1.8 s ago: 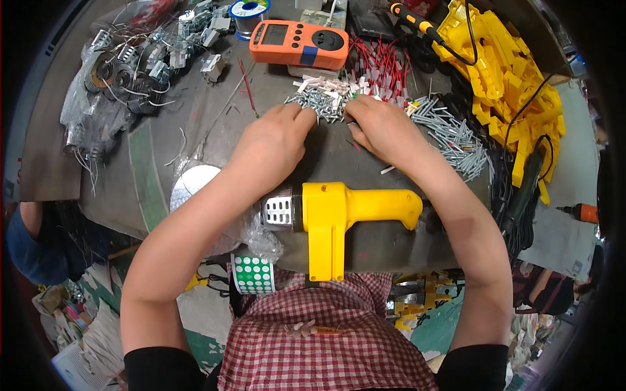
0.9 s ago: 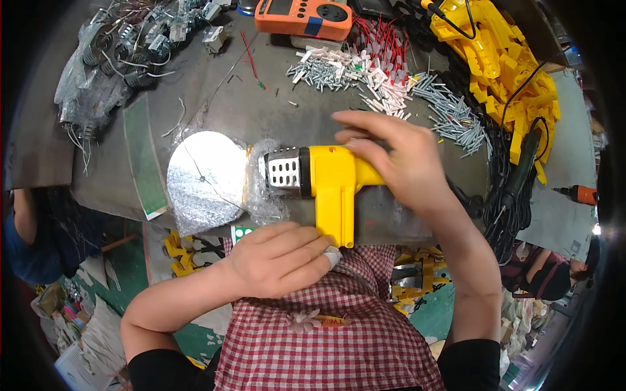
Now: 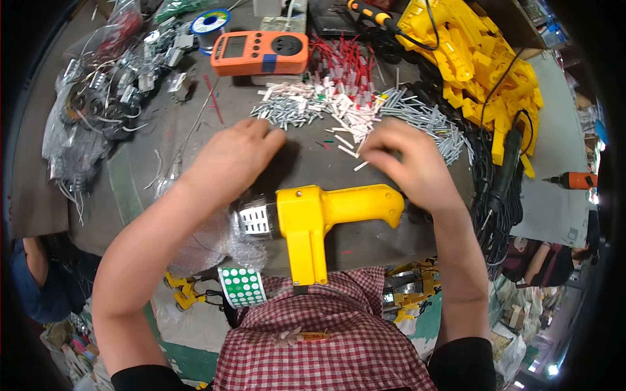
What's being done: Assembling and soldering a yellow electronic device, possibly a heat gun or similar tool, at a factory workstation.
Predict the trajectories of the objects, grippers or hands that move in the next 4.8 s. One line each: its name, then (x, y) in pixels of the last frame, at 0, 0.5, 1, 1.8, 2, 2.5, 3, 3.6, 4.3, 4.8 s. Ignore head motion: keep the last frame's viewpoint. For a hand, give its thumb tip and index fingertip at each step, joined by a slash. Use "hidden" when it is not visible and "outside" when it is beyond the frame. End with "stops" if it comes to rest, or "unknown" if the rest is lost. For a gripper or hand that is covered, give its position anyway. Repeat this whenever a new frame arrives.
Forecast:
yellow heating tool with bubble-wrapped round plate: (301, 212) (298, 234) (297, 214) (334, 233) (334, 233) (304, 230) (290, 210) (294, 211) (291, 212) (299, 217)
dark green electric screwdriver: (507, 161) (507, 161) (507, 161) (507, 161) (507, 161) (507, 161) (507, 161) (507, 161) (507, 161) (506, 195)
long silver screw: hidden hidden hidden (449, 169) (396, 201) (360, 212) (334, 220) hidden hidden hidden
long silver screw: hidden hidden hidden (402, 135) (387, 146) (351, 171) (321, 191) (321, 191) hidden hidden
left hand: (259, 156)/(269, 143) (371, 199)/(387, 186) (360, 222)/(370, 176) (382, 169)/(409, 114) (321, 167)/(353, 133) (313, 196)/(350, 176) (282, 230)/(263, 184) (294, 243)/(275, 185) (328, 231)/(345, 181) (345, 234)/(361, 196)
right hand: (372, 156)/(370, 145) (385, 226)/(389, 211) (417, 159)/(418, 151) (408, 156)/(408, 145) (387, 200)/(391, 190) (338, 234)/(333, 222) (342, 228)/(336, 181) (342, 221)/(326, 182) (420, 181)/(430, 161) (516, 188)/(515, 154)

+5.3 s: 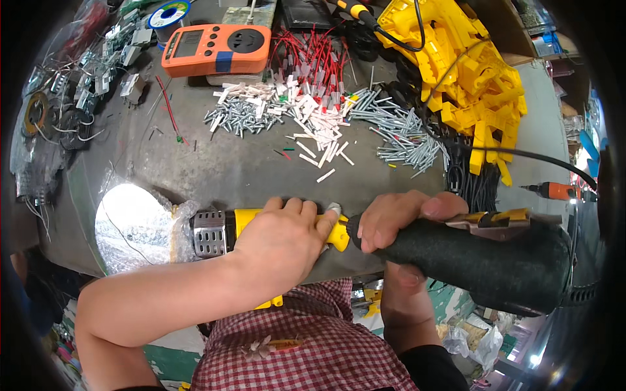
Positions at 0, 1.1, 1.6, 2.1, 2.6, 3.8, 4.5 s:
yellow heating tool with bubble-wrapped round plate: (260, 233) (257, 232) (256, 231) (264, 224) (281, 209) (263, 226) (273, 255)
dark green electric screwdriver: (469, 259) (447, 255) (445, 276) (470, 253) (396, 356) (331, 389) (431, 266)
left hand: (313, 246)/(324, 211) (311, 250)/(328, 212) (309, 249)/(330, 210) (315, 232)/(338, 196) (334, 207)/(346, 166) (270, 234)/(301, 204) (253, 272)/(268, 225)
right hand: (409, 291)/(433, 186) (448, 305)/(456, 212) (415, 331)/(471, 209) (442, 288)/(428, 210) (351, 383)/(372, 312) outside/(311, 349) (500, 299)/(500, 209)

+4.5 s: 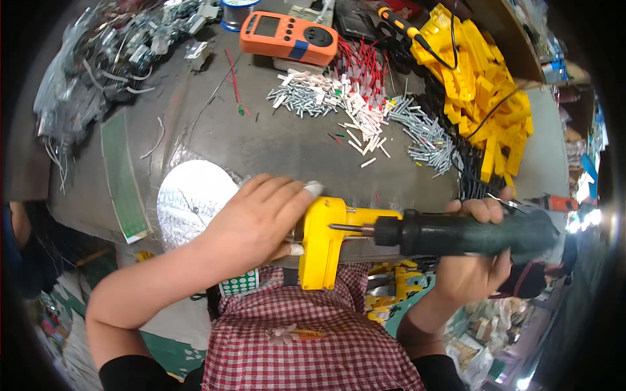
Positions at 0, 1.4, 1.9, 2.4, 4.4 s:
dark green electric screwdriver: (460, 235) (443, 247) (424, 239) (422, 231) (425, 202)
left hand: (292, 245)/(320, 195) (268, 243)/(306, 185) (283, 240)/(307, 181) (290, 246)/(315, 188) (275, 248)/(309, 176)
right hand: (516, 259)/(510, 190) (485, 246)/(476, 222) (466, 238)/(460, 214) (461, 228)/(454, 207) (467, 188)/(450, 171)

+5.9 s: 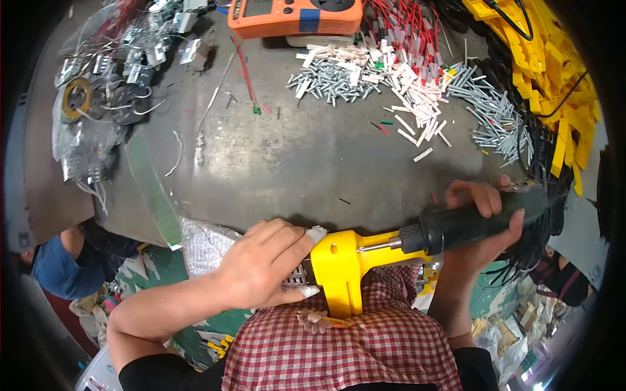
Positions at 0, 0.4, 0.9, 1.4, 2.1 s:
yellow heating tool with bubble-wrapped round plate: (336, 259) (338, 261) (341, 257) (343, 249) (328, 236)
dark green electric screwdriver: (469, 223) (472, 226) (477, 231) (475, 213) (521, 161)
left hand: (311, 291)/(318, 234) (308, 291)/(319, 234) (310, 288)/(323, 230) (308, 282)/(323, 221) (263, 266)/(269, 216)
right hand: (520, 210)/(503, 176) (526, 213)/(509, 179) (526, 226)/(516, 192) (525, 203)/(508, 169) (530, 179)/(526, 181)

